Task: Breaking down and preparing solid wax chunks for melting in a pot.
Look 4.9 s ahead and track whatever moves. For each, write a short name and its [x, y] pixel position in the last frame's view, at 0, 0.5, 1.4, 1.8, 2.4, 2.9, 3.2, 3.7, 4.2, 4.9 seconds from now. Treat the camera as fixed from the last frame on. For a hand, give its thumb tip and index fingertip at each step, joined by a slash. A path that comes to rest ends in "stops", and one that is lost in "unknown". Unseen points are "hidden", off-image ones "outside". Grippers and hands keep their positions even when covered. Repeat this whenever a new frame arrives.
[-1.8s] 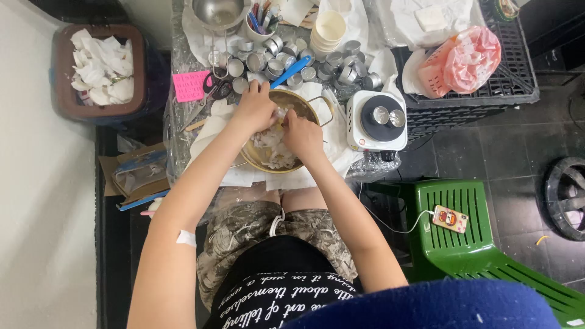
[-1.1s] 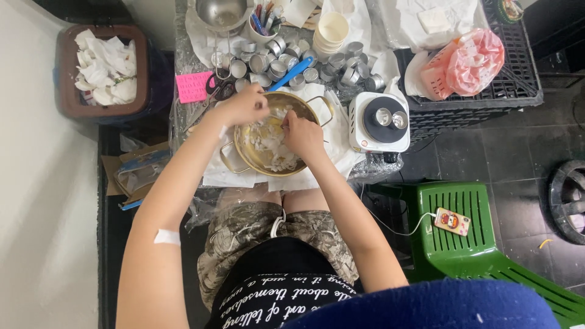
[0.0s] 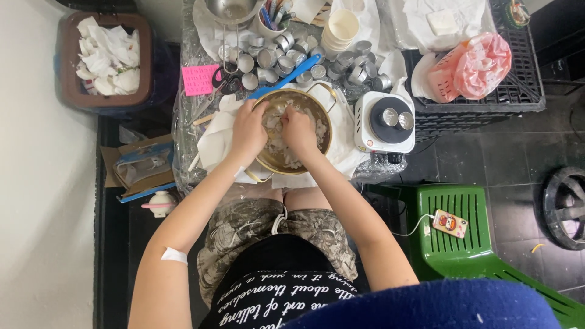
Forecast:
left hand: [258, 124]/[266, 104] [259, 129]/[264, 106] [268, 127]/[265, 110] [269, 127]/[264, 113] [266, 125]/[261, 116] [265, 127]/[259, 115] [266, 126]/[259, 116] [266, 131]/[255, 120] stops
right hand: [285, 119]/[286, 119] [280, 114]/[283, 112] [287, 121]/[290, 113] [279, 117]/[286, 109] [280, 113]/[283, 107] [284, 116]/[287, 107] [291, 102]/[293, 98] [296, 116]/[290, 114] [290, 126]/[281, 117] [288, 123]/[284, 121]

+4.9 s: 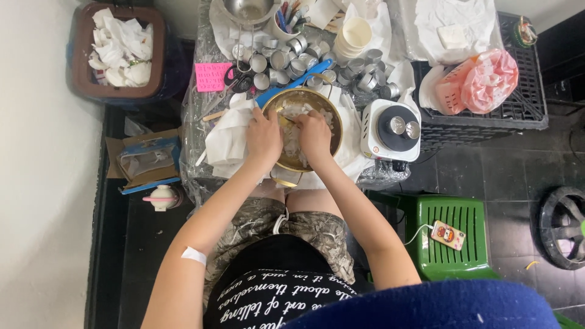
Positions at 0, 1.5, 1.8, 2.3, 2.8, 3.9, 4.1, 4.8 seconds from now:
white wax chunks: [292, 136] [307, 133] [313, 130] [309, 134] [302, 128] [316, 117] stops
left hand: [279, 131]/[271, 116] [286, 133]/[272, 118] [281, 133]/[272, 116] [284, 133]/[271, 116] [287, 134]/[267, 110] [296, 156]/[265, 118] [295, 157]/[266, 118] [297, 148]/[269, 112]
right hand: [299, 123]/[295, 120] [288, 116]/[292, 112] [283, 114]/[291, 113] [281, 119]/[284, 117] [297, 128]/[296, 116] [289, 119]/[292, 118] [286, 119]/[290, 117] [291, 124]/[298, 112]

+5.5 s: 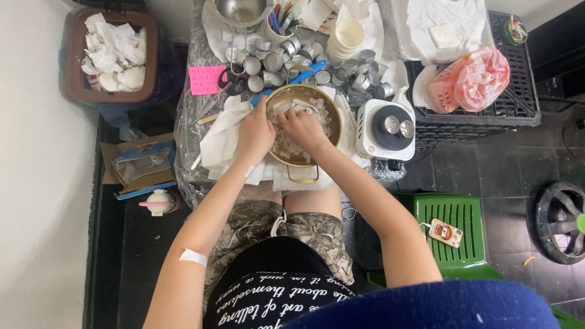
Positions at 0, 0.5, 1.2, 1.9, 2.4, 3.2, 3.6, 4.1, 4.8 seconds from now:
thin metal pick tool: [281, 116] [280, 112] [287, 113] [295, 113] [294, 114] [296, 120] [291, 120] [287, 118] [283, 116]
white wax chunks: [304, 121] [304, 125] [294, 140] [296, 141] [295, 140] [294, 139] [293, 138] [300, 137] [299, 137]
right hand: [289, 122]/[286, 114] [287, 115]/[289, 113] [282, 115]/[287, 109] [293, 109]/[292, 103] [297, 121]/[301, 116] [300, 126]/[303, 120] [295, 120]/[299, 119] [289, 116]/[293, 117] [286, 114]/[288, 112]

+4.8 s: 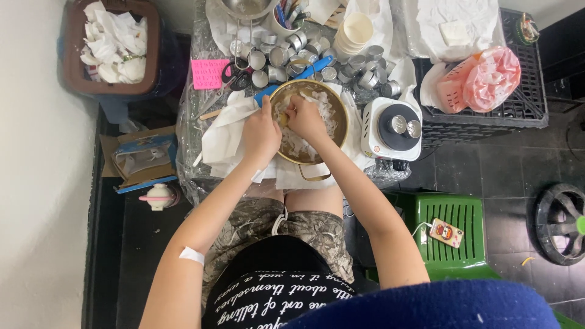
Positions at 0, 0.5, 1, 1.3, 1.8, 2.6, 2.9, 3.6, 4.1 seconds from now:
thin metal pick tool: [286, 113] [300, 117] [297, 121] [294, 122] [295, 122] [294, 125] [294, 127] hidden hidden
right hand: [290, 111]/[292, 109] [305, 119]/[307, 114] [300, 119]/[302, 119] [295, 120]/[299, 121] [299, 119]/[301, 120] [289, 114]/[289, 114] [298, 127]/[302, 126] [289, 109]/[293, 106] [294, 106]/[297, 104]

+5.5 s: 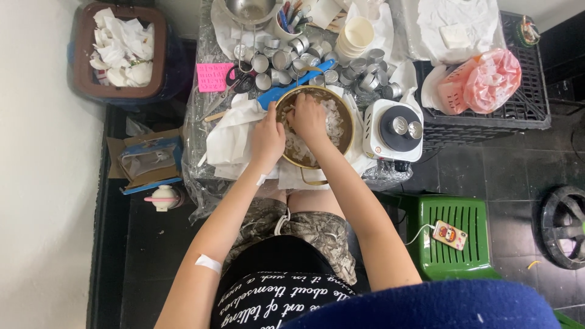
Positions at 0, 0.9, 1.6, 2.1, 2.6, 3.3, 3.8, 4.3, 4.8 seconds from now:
left hand: [278, 123]/[271, 101] [278, 122]/[272, 101] [277, 121]/[273, 101] [277, 120]/[272, 100] [276, 121]/[271, 101] [277, 121]/[273, 101] [279, 121]/[273, 100] [278, 121]/[273, 101] [281, 138]/[266, 112]
right hand: [293, 110]/[301, 103] [294, 108]/[301, 102] [293, 107]/[301, 110] [300, 103]/[304, 110] [295, 105]/[304, 110] [301, 104]/[307, 107] [305, 102]/[312, 109] [308, 101]/[311, 111] [290, 115]/[307, 102]

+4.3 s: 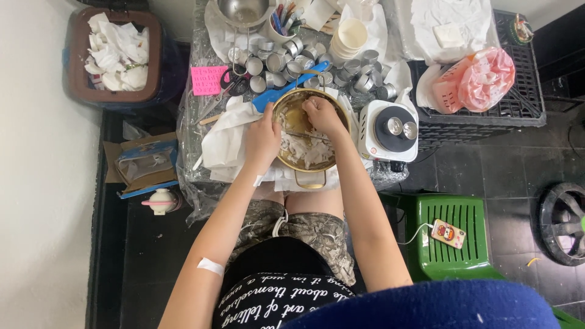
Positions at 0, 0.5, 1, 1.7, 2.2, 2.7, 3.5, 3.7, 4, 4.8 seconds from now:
thin metal pick tool: [304, 135] [304, 135] [304, 135] [304, 135] [304, 135] [300, 140] [302, 139] [303, 140] [299, 126] [288, 113]
white wax chunks: [306, 146] [305, 148] [301, 146] [300, 141] [301, 133] stops
left hand: [275, 123]/[269, 103] [278, 140]/[263, 115] [276, 103]/[270, 103] [268, 107]/[262, 101] [272, 128]/[252, 108] [279, 138]/[282, 136] [288, 143]/[288, 139] [288, 144]/[287, 140] [277, 131]/[276, 128] [258, 120]/[257, 117]
right hand: [304, 102]/[307, 113] [287, 117]/[303, 104] [285, 107]/[295, 108] [300, 107]/[296, 98] [309, 133]/[305, 105] [320, 142]/[318, 109] [316, 126]/[305, 104] [313, 131]/[298, 117] [312, 149]/[309, 112] [320, 120]/[320, 107]

